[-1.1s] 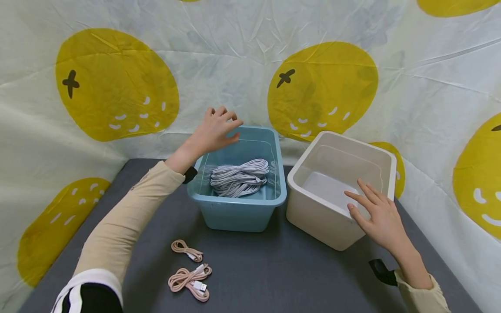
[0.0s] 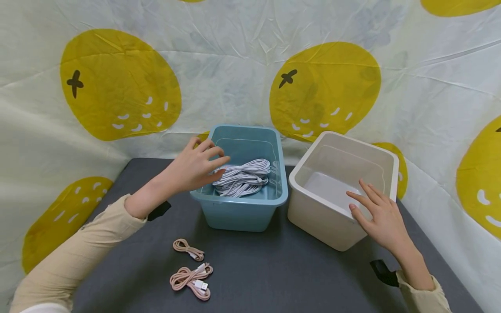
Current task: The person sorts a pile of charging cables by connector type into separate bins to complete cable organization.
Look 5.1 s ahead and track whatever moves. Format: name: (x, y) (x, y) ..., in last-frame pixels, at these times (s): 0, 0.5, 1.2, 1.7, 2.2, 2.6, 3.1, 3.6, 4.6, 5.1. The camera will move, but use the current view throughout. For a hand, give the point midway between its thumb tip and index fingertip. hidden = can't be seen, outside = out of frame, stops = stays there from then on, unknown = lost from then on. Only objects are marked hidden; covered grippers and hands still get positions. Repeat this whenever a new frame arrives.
small coiled pink cable: (189, 250) (189, 250) (189, 250) (189, 250) (189, 250) (190, 250) (191, 250) (195, 249) (213, 247) (231, 239)
left hand: (231, 167) (215, 192) (205, 235) (195, 243) (193, 247) (191, 250) (191, 250) (196, 246) (214, 244) (232, 237)

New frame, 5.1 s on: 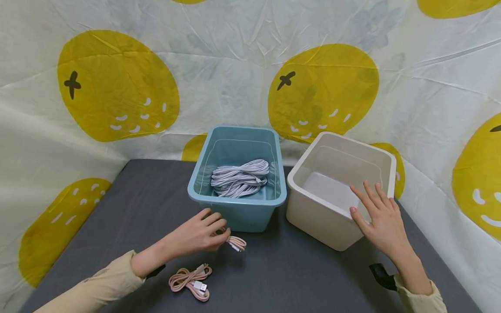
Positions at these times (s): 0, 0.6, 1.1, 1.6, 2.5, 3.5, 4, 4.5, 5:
small coiled pink cable: (230, 241) (258, 224) (268, 193) (287, 171) (321, 159) (331, 191) stops
left hand: (231, 238) (257, 221) (267, 187) (284, 165) (319, 154) (346, 150) (337, 151) (314, 158) (287, 170)

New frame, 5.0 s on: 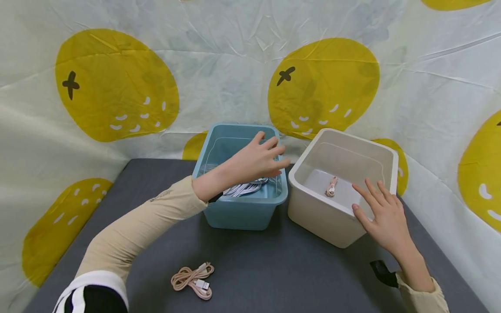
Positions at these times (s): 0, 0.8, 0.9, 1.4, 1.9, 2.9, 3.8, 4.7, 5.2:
coiled pink cable: (193, 276) (193, 276) (193, 276) (193, 276) (193, 276) (197, 281) (199, 280) (223, 265) (240, 240)
left hand: (288, 167) (253, 203) (248, 209) (228, 250) (211, 281) (199, 283) (199, 275) (220, 258) (234, 231)

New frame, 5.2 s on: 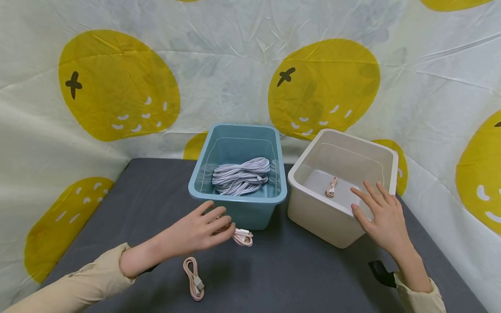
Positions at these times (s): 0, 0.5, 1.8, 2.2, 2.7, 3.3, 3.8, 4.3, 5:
coiled pink cable: (236, 235) (260, 201) (328, 152) (340, 147) (348, 145) hidden hidden hidden hidden
left hand: (234, 230) (258, 197) (328, 148) (340, 142) (350, 136) (344, 138) (332, 145) (313, 153) (276, 175)

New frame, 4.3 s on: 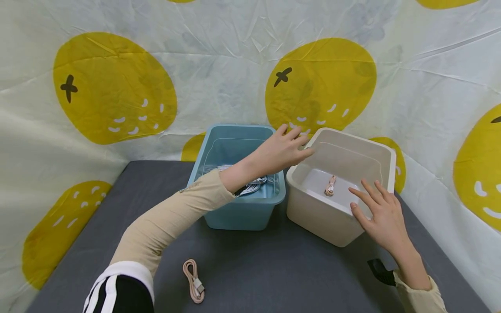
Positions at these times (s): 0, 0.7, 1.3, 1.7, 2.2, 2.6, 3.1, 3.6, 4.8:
left hand: (310, 153) (273, 175) (244, 193) (228, 214) (214, 241) (197, 261) (197, 276) (199, 284) (204, 277)

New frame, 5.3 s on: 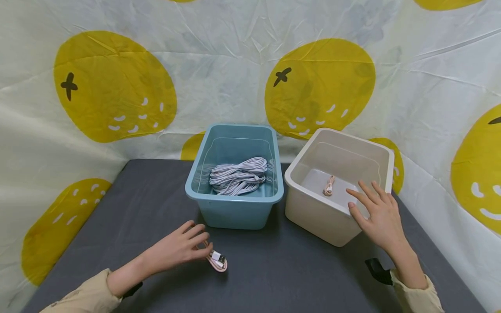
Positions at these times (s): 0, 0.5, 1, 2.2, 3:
coiled pink cable: (214, 256) (236, 238) (263, 209) (321, 151) (343, 154)
left hand: (210, 253) (234, 231) (259, 200) (321, 144) (356, 132)

